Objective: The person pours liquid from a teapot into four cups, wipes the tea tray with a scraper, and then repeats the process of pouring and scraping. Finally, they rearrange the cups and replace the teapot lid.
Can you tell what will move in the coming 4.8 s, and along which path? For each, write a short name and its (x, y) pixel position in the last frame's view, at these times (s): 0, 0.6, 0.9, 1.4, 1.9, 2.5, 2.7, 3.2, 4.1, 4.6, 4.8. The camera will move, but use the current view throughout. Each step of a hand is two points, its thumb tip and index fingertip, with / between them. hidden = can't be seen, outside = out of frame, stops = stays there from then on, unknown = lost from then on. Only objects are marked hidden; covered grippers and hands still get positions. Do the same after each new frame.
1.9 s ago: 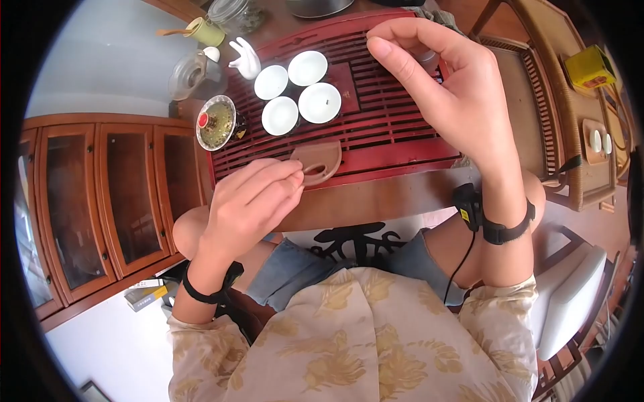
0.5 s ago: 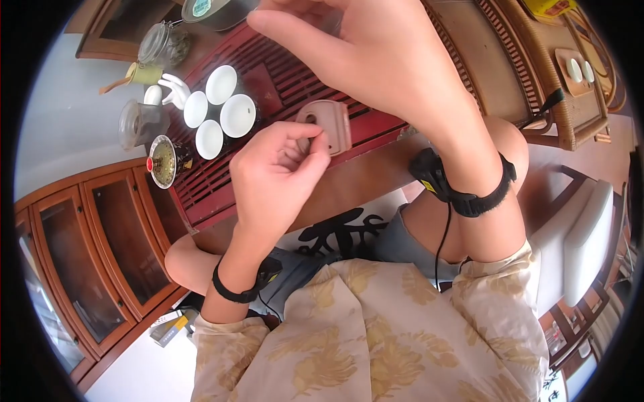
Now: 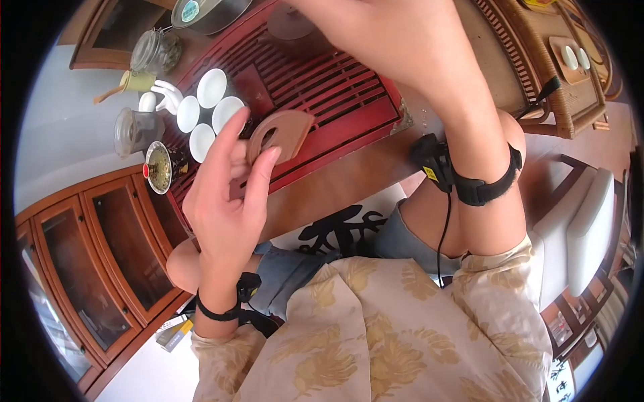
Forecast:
brown tea tray scraper: (279, 139) (340, 88) (323, 126) (353, 103) (323, 130) (322, 135) (334, 126) (309, 149) (329, 139) (294, 173) (327, 151)
left hand: (266, 153)/(260, 136) (317, 106)/(324, 91) (301, 145)/(307, 133) (321, 112)/(346, 97) (295, 138)/(311, 127) (293, 144)/(319, 128) (303, 137)/(328, 120) (280, 156)/(301, 142) (298, 151)/(319, 128) (272, 188)/(286, 165) (302, 164)/(323, 141)

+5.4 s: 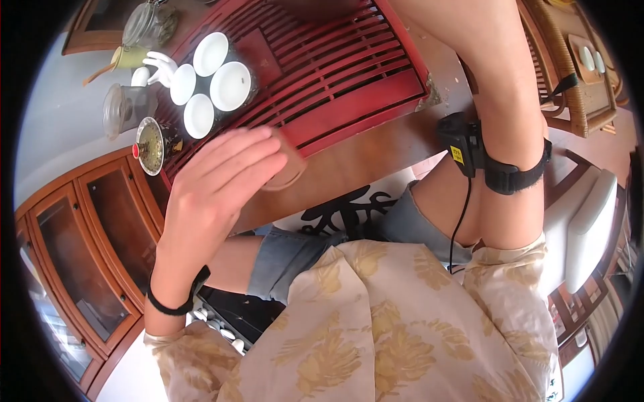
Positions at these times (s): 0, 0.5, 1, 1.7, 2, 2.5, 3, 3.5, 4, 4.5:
brown tea tray scraper: (279, 161) (252, 179) (253, 172) (226, 189) (233, 182) (207, 204) (186, 214) (199, 200) (212, 187) (188, 199)
left hand: (257, 179)/(272, 154) (234, 196)/(246, 176) (237, 187)/(247, 166) (218, 201)/(226, 181) (222, 198)/(230, 177) (196, 218)/(201, 202) (181, 209)/(187, 219) (197, 195)/(203, 201) (205, 184)/(213, 194) (186, 192)/(191, 198)

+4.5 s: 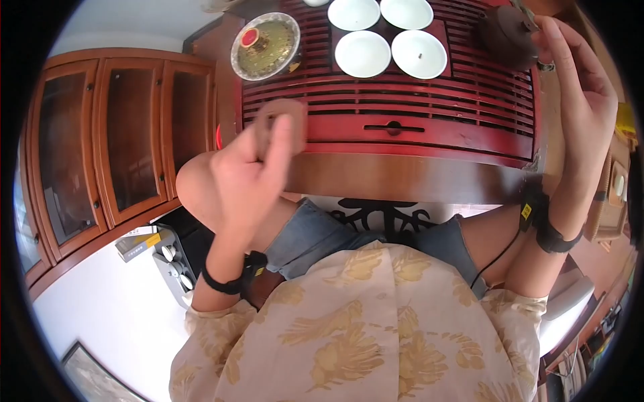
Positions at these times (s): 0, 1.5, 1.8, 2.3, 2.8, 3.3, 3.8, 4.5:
brown tea tray scraper: (281, 129) (215, 111) (219, 110) (218, 109) (263, 108) (250, 112) (266, 125) (303, 110)
left hand: (288, 120)/(280, 130) (219, 103)/(215, 114) (225, 103)/(222, 109) (224, 99)/(221, 107) (264, 101)/(261, 108) (252, 103)/(250, 112) (266, 121)/(260, 122) (301, 131)/(304, 98)

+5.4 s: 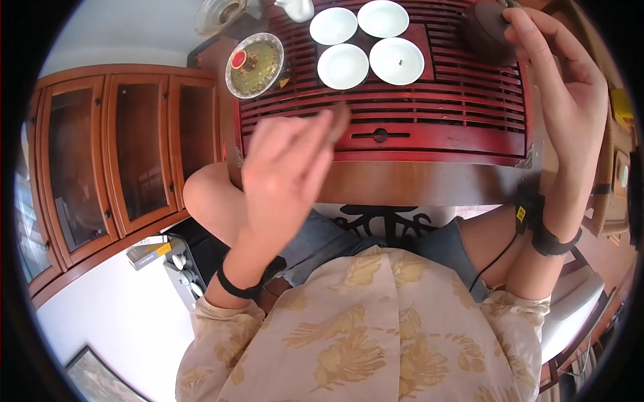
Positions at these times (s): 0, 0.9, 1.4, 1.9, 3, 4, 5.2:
brown tea tray scraper: (335, 125) (446, 176) (460, 175) (479, 176) (500, 111) (516, 123) (528, 140)
left hand: (321, 148)/(328, 111) (429, 199)/(463, 167) (442, 193)/(473, 162) (457, 194)/(492, 165) (481, 124)/(500, 101) (495, 134)/(517, 117) (502, 124)/(525, 121)
right hand: (521, 27)/(511, 18) (515, 18)/(507, 21) (520, 22)/(510, 22) (525, 24)/(517, 22) (554, 36)/(543, 25) (578, 42)/(566, 35) (595, 66)/(582, 60)

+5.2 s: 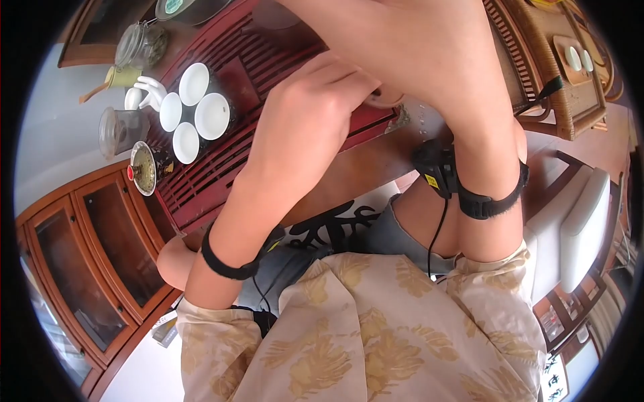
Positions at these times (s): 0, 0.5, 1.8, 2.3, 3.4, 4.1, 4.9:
brown tea tray scraper: (382, 94) (345, 131) (251, 195) (223, 168) (311, 144) (372, 119) (355, 131)
left hand: (337, 101)/(367, 77) (303, 140)/(333, 113) (246, 208)/(239, 166) (217, 182)/(181, 133) unknown
right hand: outside outside (211, 27)/(231, 26) (231, 174)/(209, 145) (313, 152)/(313, 105) (366, 127)/(375, 82) (349, 138)/(363, 115)

